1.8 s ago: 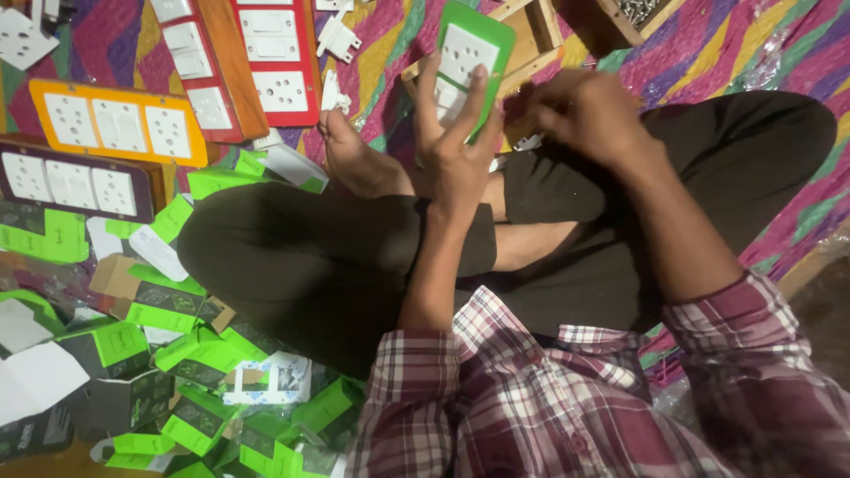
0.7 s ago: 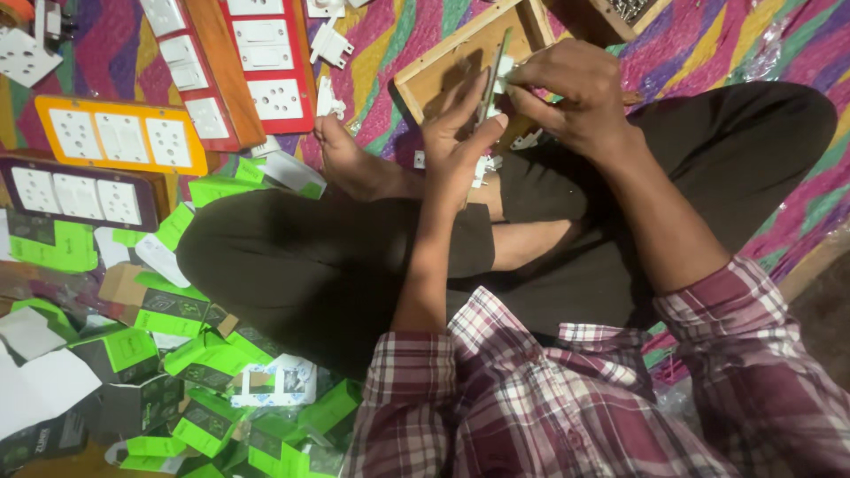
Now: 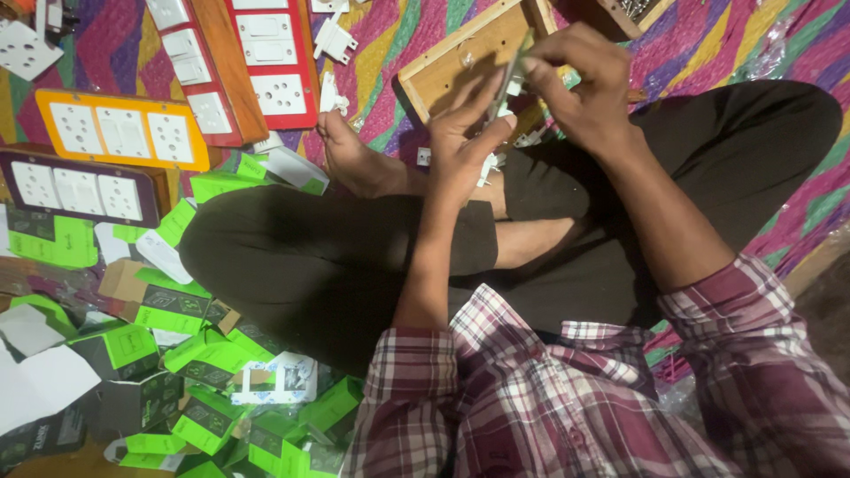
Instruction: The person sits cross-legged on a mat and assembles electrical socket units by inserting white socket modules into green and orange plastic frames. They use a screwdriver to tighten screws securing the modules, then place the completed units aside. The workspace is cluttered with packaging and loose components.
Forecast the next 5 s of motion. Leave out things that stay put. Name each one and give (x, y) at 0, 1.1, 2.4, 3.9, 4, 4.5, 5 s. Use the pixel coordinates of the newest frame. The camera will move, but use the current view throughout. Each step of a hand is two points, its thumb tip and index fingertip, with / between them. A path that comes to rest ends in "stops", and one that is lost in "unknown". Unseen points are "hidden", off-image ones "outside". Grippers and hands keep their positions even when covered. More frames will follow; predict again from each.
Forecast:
bright green faceplate with white sockets: (507, 84) (504, 81) (500, 74) (482, 80) (484, 79) (489, 86) (482, 79)
left hand: (511, 123)/(503, 77) (508, 119)/(500, 71) (505, 112)/(495, 69) (493, 109)/(477, 65) (495, 109)/(477, 66) (501, 116)/(485, 75) (495, 110)/(476, 66)
right hand: (526, 67)/(526, 65) (524, 81)/(526, 70) (520, 84)/(521, 73) (521, 99)/(522, 87) (514, 95)/(521, 88) (515, 91)/(525, 88) (535, 63)/(526, 59)

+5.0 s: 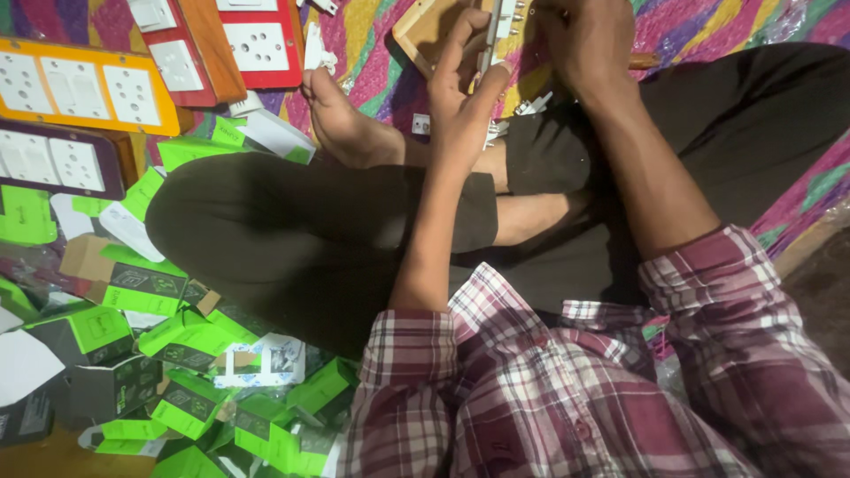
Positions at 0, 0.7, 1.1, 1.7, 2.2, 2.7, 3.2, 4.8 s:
bright green faceplate with white sockets: (494, 29) (491, 31) (496, 25) (511, 33) (515, 30) (512, 29) stops
left hand: (507, 67)/(488, 13) (502, 69)/(485, 14) (507, 67)/(490, 10) (517, 75)/(511, 20) (520, 76)/(512, 19) stops
right hand: (549, 17)/(540, 12) (532, 34)/(539, 33) (529, 15)/(532, 13) (545, 32)/(546, 27) (542, 31)/(548, 26) (541, 24)/(543, 21) (539, 24)/(537, 18) (543, 25)/(541, 11)

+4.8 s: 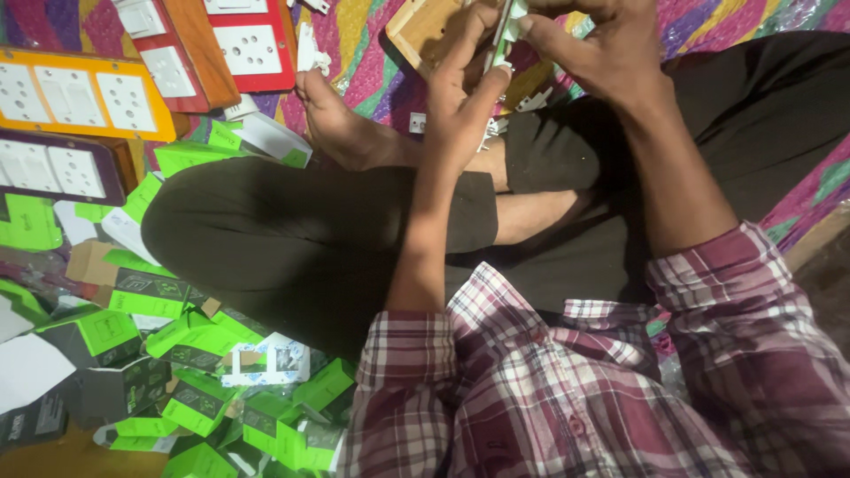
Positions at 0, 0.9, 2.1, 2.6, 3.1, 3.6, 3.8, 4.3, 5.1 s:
bright green faceplate with white sockets: (499, 29) (511, 33) (511, 30) (495, 31) (485, 40) (503, 44) (522, 15) outside outside
left hand: (505, 71)/(504, 12) (514, 76)/(507, 21) (511, 77)/(501, 13) (506, 70)/(499, 14) (499, 72)/(483, 6) (513, 94)/(497, 19) (532, 86)/(510, 10) (493, 28)/outside outside

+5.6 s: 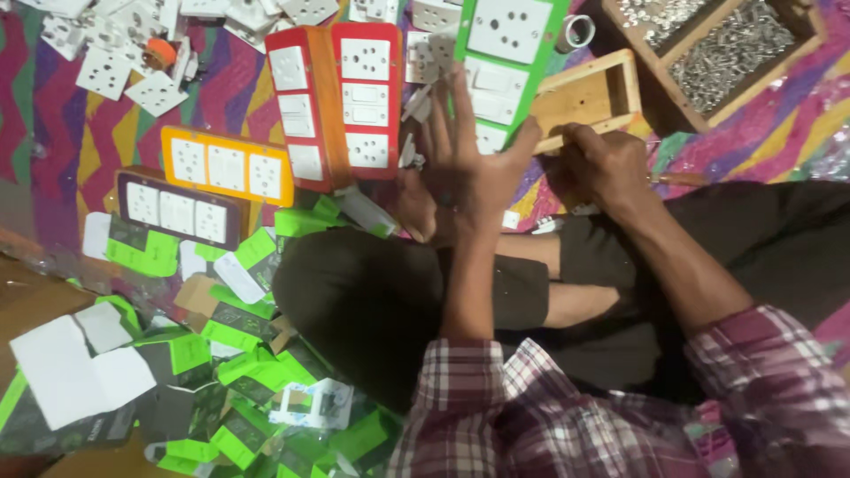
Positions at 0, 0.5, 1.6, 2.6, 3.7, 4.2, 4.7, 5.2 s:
bright green faceplate with white sockets: (498, 82) (544, 140) (482, 101) (335, 91) hidden hidden (330, 86) (330, 86)
orange wooden switch box: (568, 106) (552, 152) (493, 119) (362, 94) (362, 85) stops
left hand: (525, 115)/(457, 65) (550, 183)/(538, 94) (470, 175)/(438, 105) (393, 144)/(301, 115) unknown
right hand: (570, 150)/(568, 133) (583, 194)/(582, 170) (651, 149)/(662, 110) (626, 191)/(627, 155) outside outside outside outside

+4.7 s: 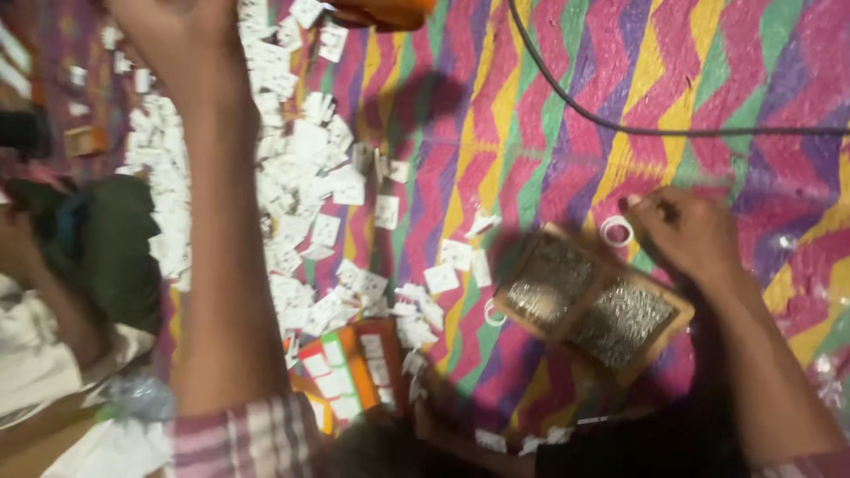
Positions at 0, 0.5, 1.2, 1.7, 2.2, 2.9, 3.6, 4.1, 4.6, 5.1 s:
dark teal faceplate with three cutouts: hidden outside (500, 442) (494, 432) (494, 423) (489, 459) (507, 436) (499, 442) stops
orange wooden switch box: (379, 12) outside (511, 425) (501, 432) (490, 403) (479, 449) (501, 458) (490, 466) outside outside
white square socket module: hidden hidden (403, 355) (403, 355) (403, 355) (403, 355) (403, 355) (434, 372) (470, 392) (497, 437)
left hand: (214, 29)/(172, 3) outside outside/(532, 412) outside/(428, 417) (450, 444)/(426, 424) (436, 456)/(410, 457) (463, 471)/(447, 415) (427, 378)/(398, 363) (459, 439)/(462, 442) outside
right hand: (631, 197)/(643, 196) (644, 363)/(635, 348) outside/(572, 474) outside/(513, 425) (541, 436)/(514, 418) (514, 473)/outside outside/(515, 422) (531, 447)/(535, 425) (500, 476)/(496, 448) (486, 477)/(492, 467)

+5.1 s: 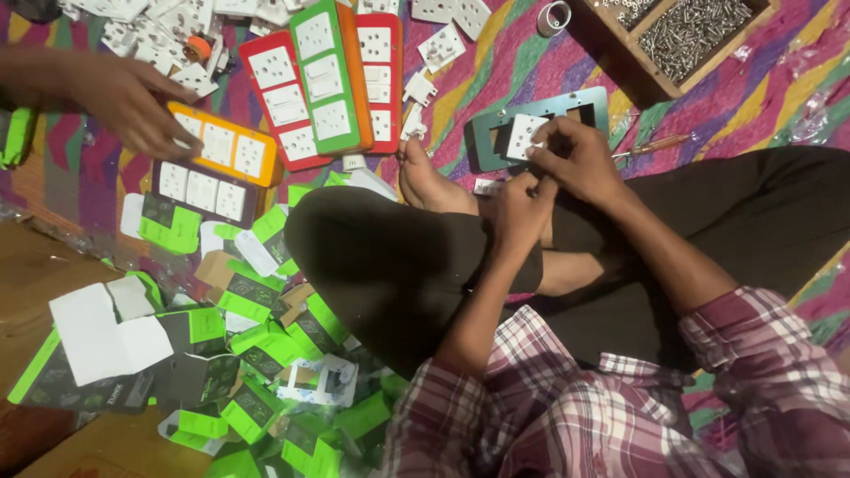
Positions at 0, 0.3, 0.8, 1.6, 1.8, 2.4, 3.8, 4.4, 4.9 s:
dark teal faceplate with three cutouts: (541, 129) (541, 129) (541, 129) (541, 129) (541, 129) (565, 119) (590, 173) (595, 176) (548, 226)
white square socket module: (526, 137) (514, 136) (506, 139) (504, 137) (504, 138) (523, 137) (559, 174) (545, 170) (545, 183)
left hand: (551, 177)/(541, 189) (511, 178)/(493, 117) (511, 166)/(498, 113) (510, 177)/(490, 103) (503, 165)/(488, 103) (516, 167)/(499, 98) (561, 166)/(555, 142) (552, 167)/(530, 143) (524, 169)/(541, 135)
right hand: (530, 151)/(536, 144) (522, 146)/(529, 144) (619, 66)/(620, 60) (650, 67)/(646, 67) (559, 134)/(561, 132) (583, 112)/(582, 116) (567, 160)/(561, 146) (562, 159)/(564, 140) (615, 7)/outside

